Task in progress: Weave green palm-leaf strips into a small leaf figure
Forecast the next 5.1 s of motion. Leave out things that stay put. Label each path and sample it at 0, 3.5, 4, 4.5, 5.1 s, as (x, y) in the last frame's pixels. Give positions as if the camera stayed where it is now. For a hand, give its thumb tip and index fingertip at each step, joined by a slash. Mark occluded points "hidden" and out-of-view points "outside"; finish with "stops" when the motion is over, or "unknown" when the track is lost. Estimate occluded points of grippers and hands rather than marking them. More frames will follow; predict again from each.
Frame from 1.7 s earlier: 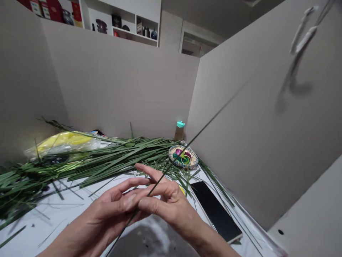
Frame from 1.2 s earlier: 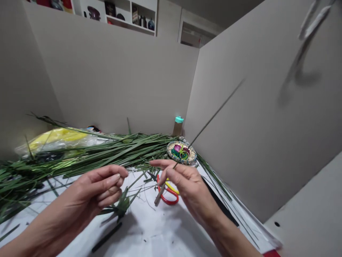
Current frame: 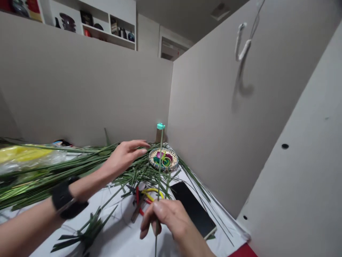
long thin green palm-leaf strip: (159, 187) (64, 205) (68, 203) (71, 202) hidden
left hand: (152, 149)/(151, 149) (61, 214)/(54, 222) unknown
right hand: (153, 198)/(142, 231) outside unknown

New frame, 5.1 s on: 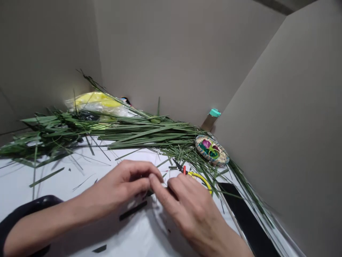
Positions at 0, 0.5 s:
left hand: (156, 177)/(159, 184) (150, 182)/(139, 196)
right hand: (173, 192)/(155, 177) (189, 184)/(179, 181)

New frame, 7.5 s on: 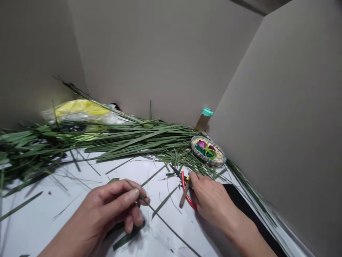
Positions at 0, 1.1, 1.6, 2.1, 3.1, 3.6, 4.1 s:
long thin green palm-leaf strip: (166, 224) (151, 228) (151, 229) (151, 231) (154, 236) (155, 238) (152, 225)
scissors with red and yellow handles: (187, 187) (160, 213) (158, 215) (157, 218) (155, 217) (189, 184) (192, 184)
left hand: (145, 188)/(144, 202) (146, 198)/(141, 225) (143, 201)/(139, 225) (141, 189)/(140, 210) (141, 197)/(144, 208) (148, 201)/(152, 202) (148, 212)/(152, 227)
right hand: (189, 191)/(188, 186) (155, 225)/(148, 191) unknown

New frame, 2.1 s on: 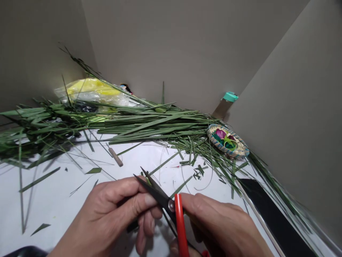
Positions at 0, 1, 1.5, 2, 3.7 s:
long thin green palm-leaf strip: (170, 226) (173, 232) (175, 235) (171, 218) (270, 235)
scissors with red and yellow handles: (176, 211) (174, 210) (206, 174) (215, 176) (215, 176)
left hand: (157, 177)/(156, 198) (157, 185)/(160, 196) (166, 192)/(169, 191) (166, 203)/(171, 222) (158, 192)/(158, 195)
right hand: (160, 239)/(162, 224) (177, 239)/(173, 225) (211, 177)/(203, 167) (168, 234)/(155, 215) (190, 198)/(176, 202)

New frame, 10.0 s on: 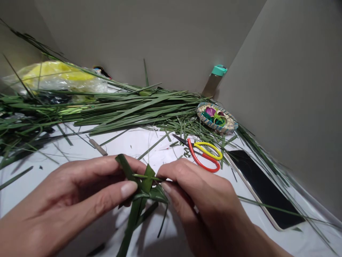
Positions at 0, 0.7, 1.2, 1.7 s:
left hand: (126, 196)/(128, 173) (140, 185)/(143, 197) (129, 181)/(130, 185) (127, 183)/(132, 179)
right hand: (171, 187)/(153, 197) (158, 202)/(133, 184) (161, 191)/(150, 214) (161, 192)/(143, 196)

